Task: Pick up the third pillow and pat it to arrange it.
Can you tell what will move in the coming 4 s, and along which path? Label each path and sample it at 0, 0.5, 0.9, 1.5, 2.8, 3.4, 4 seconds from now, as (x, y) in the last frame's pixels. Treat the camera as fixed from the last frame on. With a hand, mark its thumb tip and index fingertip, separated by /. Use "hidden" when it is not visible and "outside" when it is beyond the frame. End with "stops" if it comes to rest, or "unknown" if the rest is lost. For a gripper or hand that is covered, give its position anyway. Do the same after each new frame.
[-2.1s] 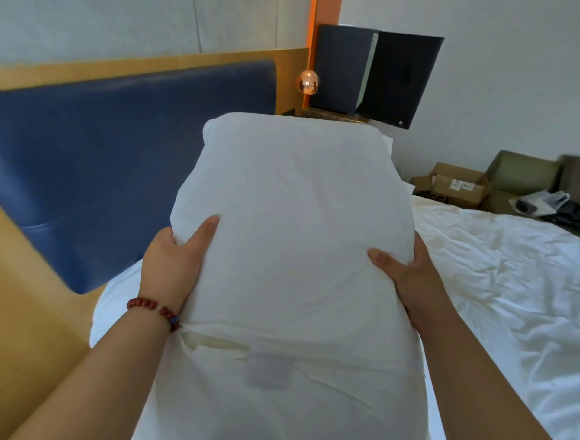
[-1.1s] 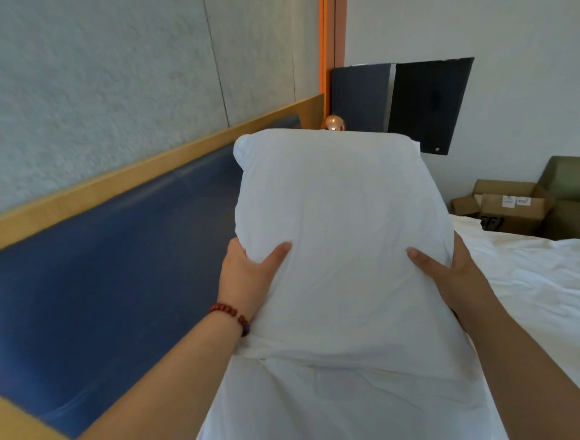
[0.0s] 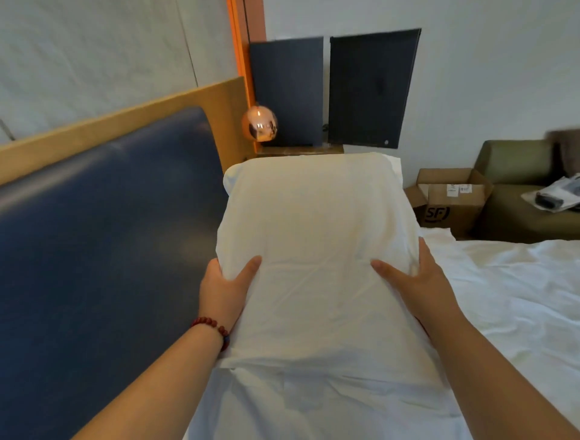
white pillow: (322, 304) (291, 295) (291, 290) (292, 296) (296, 299) (294, 308) (277, 285)
left hand: (256, 257)/(236, 260) (260, 263)/(247, 267) (264, 275)/(244, 282) (265, 286)/(247, 299) (265, 293)/(247, 294) (261, 286)/(247, 290) (267, 262)/(262, 263)
right hand: (372, 256)/(414, 233) (323, 265)/(347, 255) (318, 282)/(344, 269) (317, 295)/(343, 284) (320, 300)/(345, 291) (318, 293)/(346, 282) (271, 250)/(288, 246)

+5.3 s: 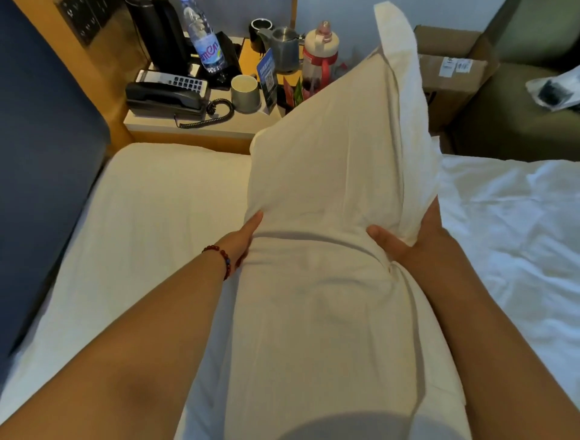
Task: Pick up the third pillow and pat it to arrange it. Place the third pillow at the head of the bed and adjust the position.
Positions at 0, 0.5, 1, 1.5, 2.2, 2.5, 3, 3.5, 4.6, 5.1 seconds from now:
white pillow: (335, 254) (295, 262) (164, 207) (52, 99) (15, 219) (27, 240) (63, 235) (108, 223) (122, 229) (120, 255)
left hand: (264, 205)/(259, 230) (206, 192)/(211, 205) outside outside outside (29, 355)/(46, 362) (117, 268)/(111, 246) (173, 249)/(159, 205) (171, 236)/(135, 206) (190, 292)/(177, 255)
right hand: (371, 227)/(425, 183) (359, 218)/(363, 203) (226, 136)/(244, 111) outside (66, 141)/(104, 108) (91, 187)/(111, 155) (177, 272)/(195, 233) (249, 261)/(284, 262) (293, 239)/(306, 247) (273, 301)/(280, 311)

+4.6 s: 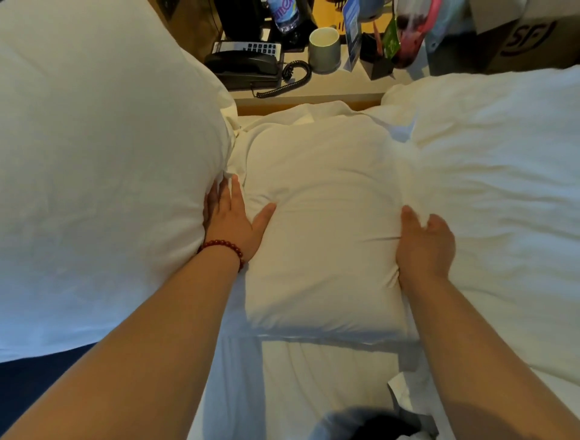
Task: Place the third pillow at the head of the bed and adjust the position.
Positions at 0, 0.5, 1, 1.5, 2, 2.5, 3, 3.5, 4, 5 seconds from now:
white pillow: (222, 200) (224, 225) (216, 237) (214, 243) (213, 255) (209, 257) (196, 262) (193, 269) (125, 293) (84, 255)
left hand: (271, 206)/(231, 176) (298, 265)/(280, 225) (247, 319)/(245, 290) (212, 333)/(210, 335) (210, 360)/(206, 370) (160, 362)/(163, 355) (115, 380)/(129, 366) (115, 375)/(120, 369) (25, 424)/(32, 421) outside
right hand: (412, 206)/(421, 217) (392, 278)/(395, 290) (357, 336)/(361, 333) (349, 347)/(353, 335) (327, 359)/(329, 351) (301, 353)/(300, 348) (269, 350)/(268, 340) (236, 357)/(231, 360) (114, 364)/(105, 375) outside

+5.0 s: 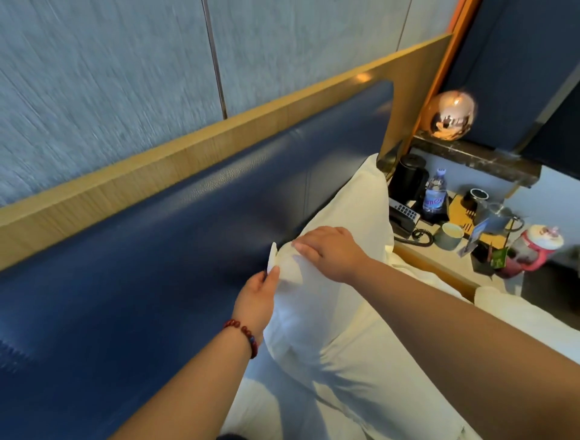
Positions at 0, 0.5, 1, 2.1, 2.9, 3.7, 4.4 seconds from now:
white pillow: (362, 304) (359, 310) (355, 312) (357, 309) (355, 294) (363, 287) (365, 288)
left hand: (277, 265)/(283, 284) (267, 258)/(272, 275) (254, 291)/(260, 292) (282, 251)/(289, 251) (304, 253)/(299, 241) (341, 231)/(334, 210) (353, 223)/(346, 203)
right hand: (300, 244)/(295, 243) (300, 254)/(294, 253) (305, 256)/(297, 259) (311, 260)/(297, 261) (334, 210)/(325, 212) (351, 192)/(343, 198) (356, 186)/(347, 193)

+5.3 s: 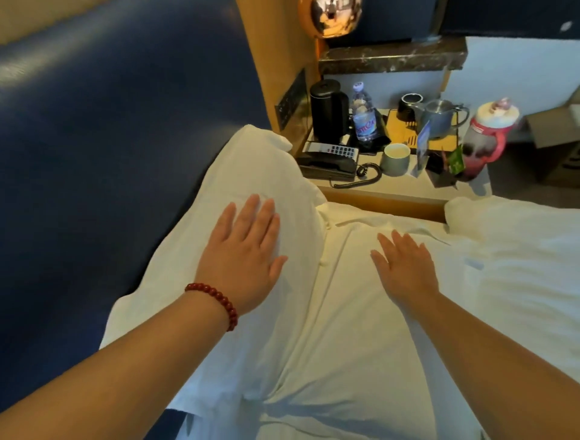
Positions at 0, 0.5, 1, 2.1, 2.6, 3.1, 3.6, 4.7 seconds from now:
white pillow: (304, 304) (298, 293) (295, 300) (292, 297) (290, 285) (288, 281) (295, 287) (302, 282)
left hand: (288, 253)/(276, 206) (366, 273)/(351, 244) (366, 281)/(349, 251) (362, 256)/(344, 231) (334, 211)/(328, 197) (329, 185)/(325, 174) (372, 235)/(358, 214) (394, 258)/(375, 231)
right hand: (379, 250)/(382, 233) (413, 249)/(412, 231) (358, 223)/(356, 213) (359, 210)/(356, 218) (365, 222)/(366, 220) (377, 217)/(376, 221) (393, 233)/(392, 233) (422, 246)/(425, 243)

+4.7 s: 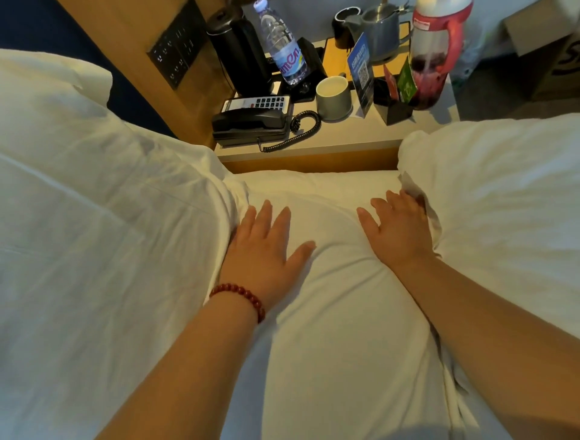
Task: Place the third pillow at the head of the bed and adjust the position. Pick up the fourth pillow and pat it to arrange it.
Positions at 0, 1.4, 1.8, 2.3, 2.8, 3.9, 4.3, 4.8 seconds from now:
white pillow: (217, 286) (202, 311) (212, 325) stops
left hand: (309, 237)/(287, 201) outside/(201, 374) outside outside outside outside outside outside
right hand: (364, 207)/(375, 202) outside/(317, 376) outside outside outside outside outside outside

